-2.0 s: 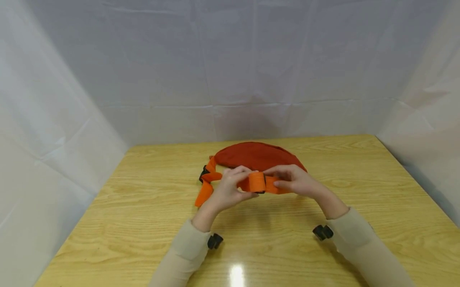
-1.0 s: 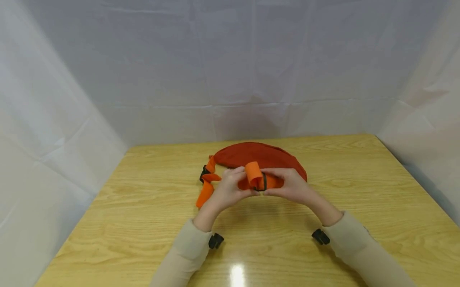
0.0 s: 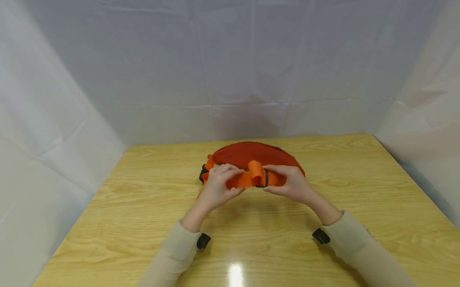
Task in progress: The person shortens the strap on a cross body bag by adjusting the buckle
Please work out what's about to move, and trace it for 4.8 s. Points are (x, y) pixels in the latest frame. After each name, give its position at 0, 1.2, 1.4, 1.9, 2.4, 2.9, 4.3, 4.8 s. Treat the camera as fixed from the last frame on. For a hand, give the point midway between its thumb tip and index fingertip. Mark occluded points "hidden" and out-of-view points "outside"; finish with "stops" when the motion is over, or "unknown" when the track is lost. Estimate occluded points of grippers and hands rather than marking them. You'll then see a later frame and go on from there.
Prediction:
left hand: (239, 180) (205, 186) (201, 185) (204, 185) (226, 181) (250, 180) (254, 182) (256, 182)

